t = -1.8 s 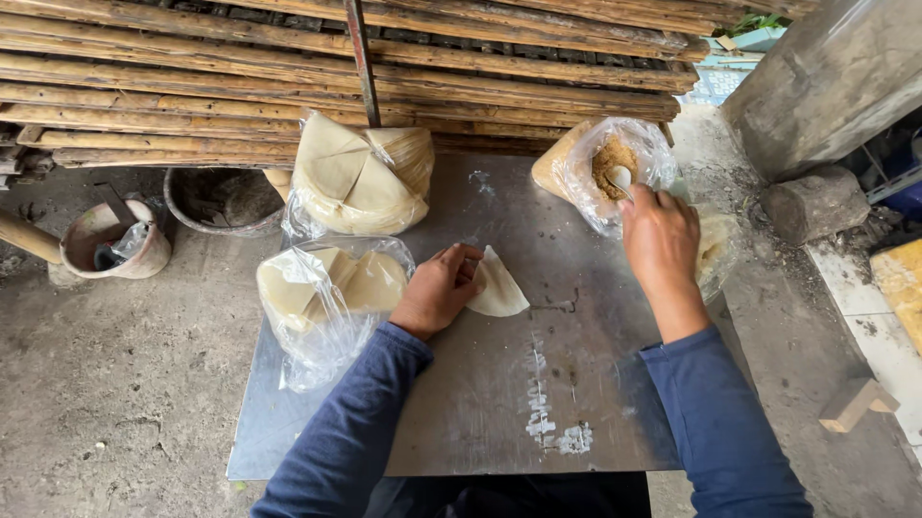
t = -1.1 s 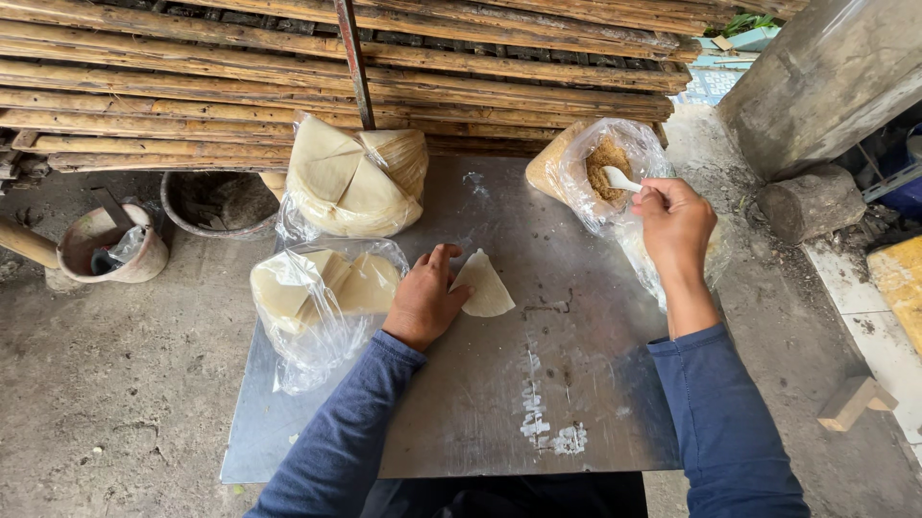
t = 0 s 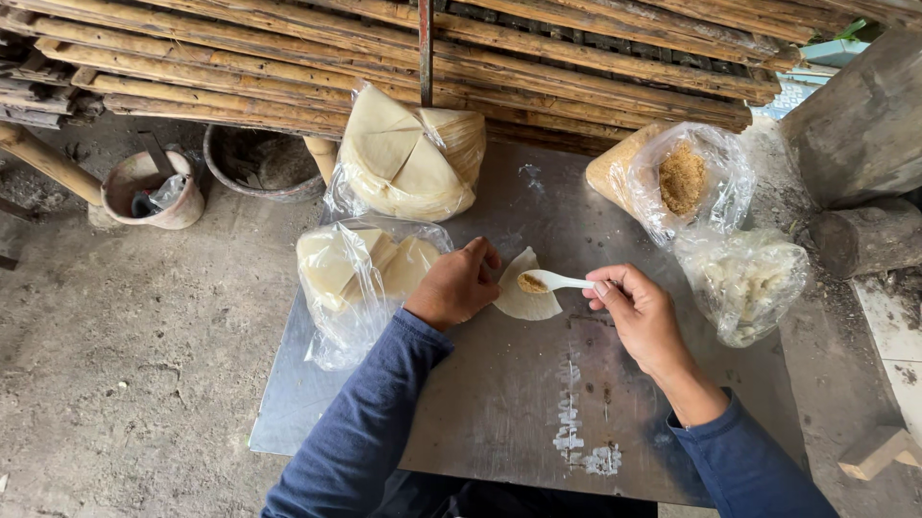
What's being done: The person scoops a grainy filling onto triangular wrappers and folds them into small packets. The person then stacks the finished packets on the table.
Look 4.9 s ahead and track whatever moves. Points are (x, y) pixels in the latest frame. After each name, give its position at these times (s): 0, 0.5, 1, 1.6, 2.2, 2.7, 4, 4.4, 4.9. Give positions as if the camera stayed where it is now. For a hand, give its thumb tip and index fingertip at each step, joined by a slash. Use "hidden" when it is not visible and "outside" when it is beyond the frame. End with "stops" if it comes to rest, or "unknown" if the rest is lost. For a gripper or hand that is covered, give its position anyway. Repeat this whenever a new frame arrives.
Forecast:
white plastic spoon: (552, 282) (545, 289) (541, 294) (710, 187) (685, 194) stops
left hand: (493, 290)/(492, 265) (492, 289)/(492, 269) (492, 290)/(491, 270) (498, 288)/(499, 270) (502, 293)/(505, 277) (505, 294)/(504, 277) (507, 296)/(511, 290) (513, 302)/(515, 297) (514, 288)/(509, 279)
right hand: (598, 286)/(590, 280) (586, 300)/(577, 293) (580, 318)/(569, 304) (735, 223)/(734, 208) (561, 312)/(554, 302) (546, 301)/(537, 284) (528, 316)/(528, 298) (544, 306)/(533, 297) (536, 297)/(532, 291)

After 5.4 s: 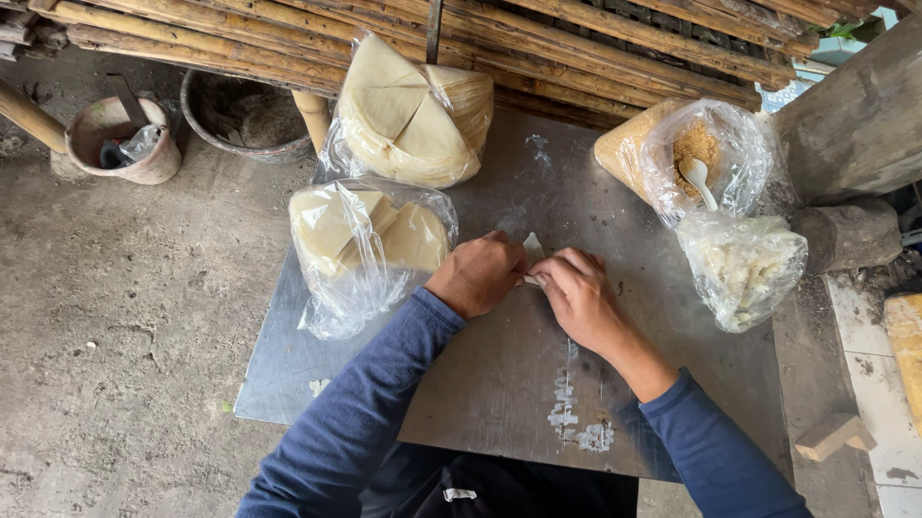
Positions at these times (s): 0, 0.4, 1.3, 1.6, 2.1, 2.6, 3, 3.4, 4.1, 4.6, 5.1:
triangular wrapper with grainy filling: (533, 263) (529, 257) (528, 253) (526, 250) (521, 240) (528, 222) (533, 222) (552, 232) outside hidden hidden
smaller clear plastic bag of wrappers: (367, 245) (367, 245) (367, 245) (367, 245) (367, 245) (367, 245) (367, 245) (367, 245) (367, 245) (367, 245) (386, 264)
left hand: (522, 279)/(518, 270) (519, 271)/(515, 264) (519, 255)/(511, 248) (516, 248)/(512, 245) (507, 238)/(505, 230) (504, 224)/(504, 212) (513, 233)/(516, 207) (534, 233)/(537, 221) (557, 339)/(555, 320) (341, 344)/(311, 309) (333, 285)/(330, 280)
right hand: (536, 278)/(535, 270) (528, 280)/(530, 270) (529, 264)/(530, 258) (533, 264)/(533, 258) (530, 266)/(529, 240) (557, 223)/(546, 197) (537, 230)/(542, 215) (549, 242)/(556, 224) outside/(520, 504) (488, 426)/(489, 403) (470, 458)/(457, 409)

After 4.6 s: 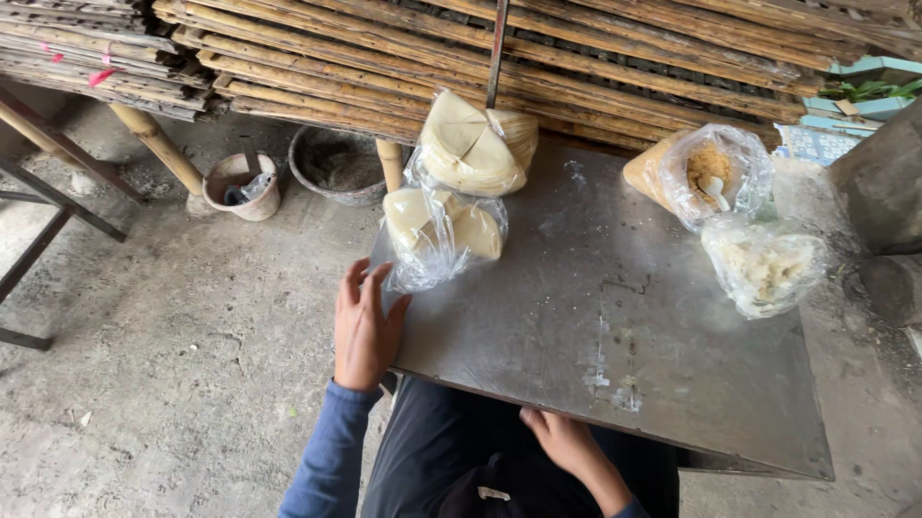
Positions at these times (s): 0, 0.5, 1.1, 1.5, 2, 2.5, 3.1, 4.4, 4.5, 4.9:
smaller clear plastic bag of wrappers: (442, 232) (443, 241) (445, 252) (445, 246) (436, 249) (431, 249) (428, 246) (429, 240) stops
left hand: (404, 300)/(386, 268) (406, 240)/(403, 241) (388, 330)/(364, 321) (435, 314)/(435, 277) (419, 231)/(419, 207) (458, 254)/(470, 234) (469, 239)/(489, 216) (466, 229)/(471, 210) (467, 229)/(467, 215) (470, 231)/(477, 212)
right hand: (525, 415)/(527, 396) (501, 377)/(492, 338) (493, 311)/(495, 309) (446, 396)/(448, 374) (507, 342)/(506, 329) (504, 326)/(505, 318) stops

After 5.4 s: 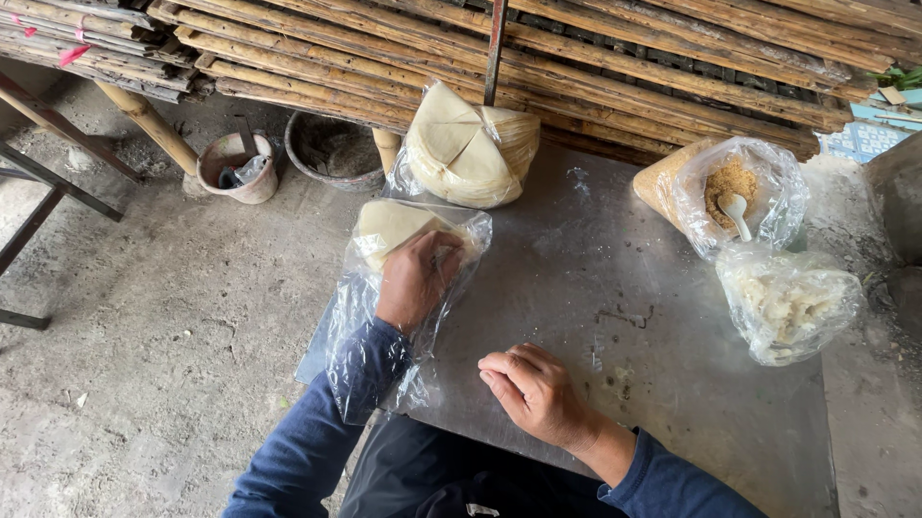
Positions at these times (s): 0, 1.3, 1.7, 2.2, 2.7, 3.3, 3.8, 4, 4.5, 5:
smaller clear plastic bag of wrappers: (409, 269) (410, 289) (407, 287) (395, 294) (392, 260) stops
small stack of triangular wrappers: (458, 248) (434, 274) (400, 360) (214, 506) (536, 291) (556, 297) (543, 290) (538, 289) (542, 296) (583, 275)
left hand: (458, 254)/(454, 243) (418, 284)/(415, 273) (364, 360)/(371, 343) (147, 491)/(164, 467) (531, 248)/(553, 234) (551, 271)/(559, 257) (547, 283)/(546, 249) (543, 282)/(539, 248) (543, 285)/(547, 251) (536, 261)/(532, 238)
right hand: (485, 373)/(485, 363) (481, 287)/(497, 265) (472, 293)/(485, 272) (393, 413)/(376, 352) (578, 271)/(564, 250) (563, 306)/(564, 288) (566, 284)/(572, 264) (552, 292)/(575, 272) (567, 285)/(570, 255) (595, 266)/(591, 264)

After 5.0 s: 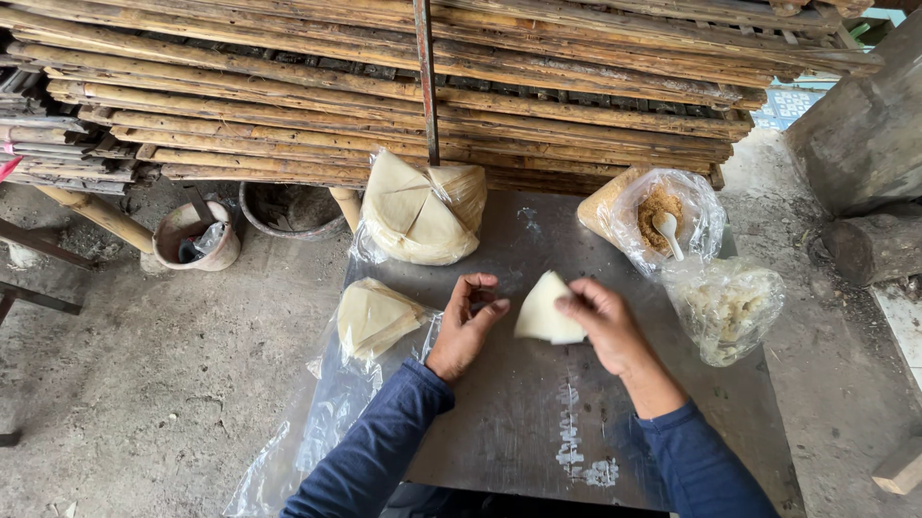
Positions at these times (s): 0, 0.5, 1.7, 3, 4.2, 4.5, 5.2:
small stack of triangular wrappers: (549, 312) (495, 270) (495, 279) (496, 297) stops
single thin triangular wrapper: hidden hidden hidden (534, 161) (497, 238) stops
left hand: (504, 306)/(496, 284) (469, 274)/(502, 279) (485, 287)/(506, 284) (481, 293)/(489, 282) (485, 292)/(493, 285) (480, 296)/(494, 287) (489, 294)/(497, 292)
right hand: (558, 303)/(555, 299) (504, 301)/(496, 284) (503, 299)/(510, 288) (546, 182)/(542, 177) (532, 256)/(526, 235) (497, 306)/(497, 276) (511, 289)/(509, 285)

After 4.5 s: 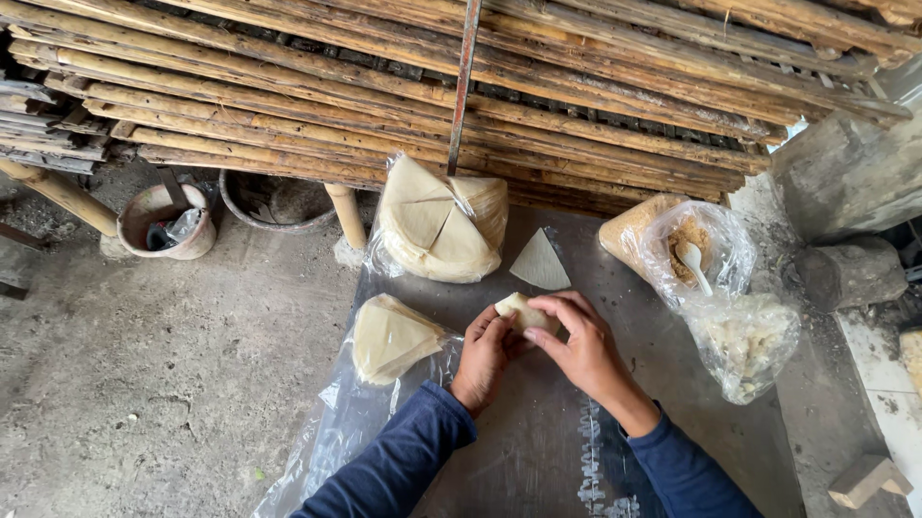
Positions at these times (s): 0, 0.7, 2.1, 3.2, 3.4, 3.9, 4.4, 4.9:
small stack of triangular wrappers: (527, 315) (526, 322) (533, 330) (533, 331) (535, 327) (538, 321) (534, 332) (550, 337)
single thin triangular wrapper: hidden (533, 304) (536, 268) (536, 274) stops
single thin triangular wrapper: hidden hidden hidden hidden hidden hidden (540, 311) (602, 255)
left hand: (507, 315)/(520, 306) (519, 315)/(525, 312) (528, 320)/(527, 315) (526, 318)/(528, 315) (514, 312)/(526, 311) (522, 321)/(531, 316) (532, 322)/(527, 330) (534, 324)/(532, 333)
right hand: (531, 330)/(534, 299) (544, 311)/(540, 306) (551, 270)/(546, 261) (544, 299)/(537, 272) (574, 284)/(565, 263) (535, 341)/(542, 307) (548, 327)/(544, 317) (614, 236)/(613, 230)

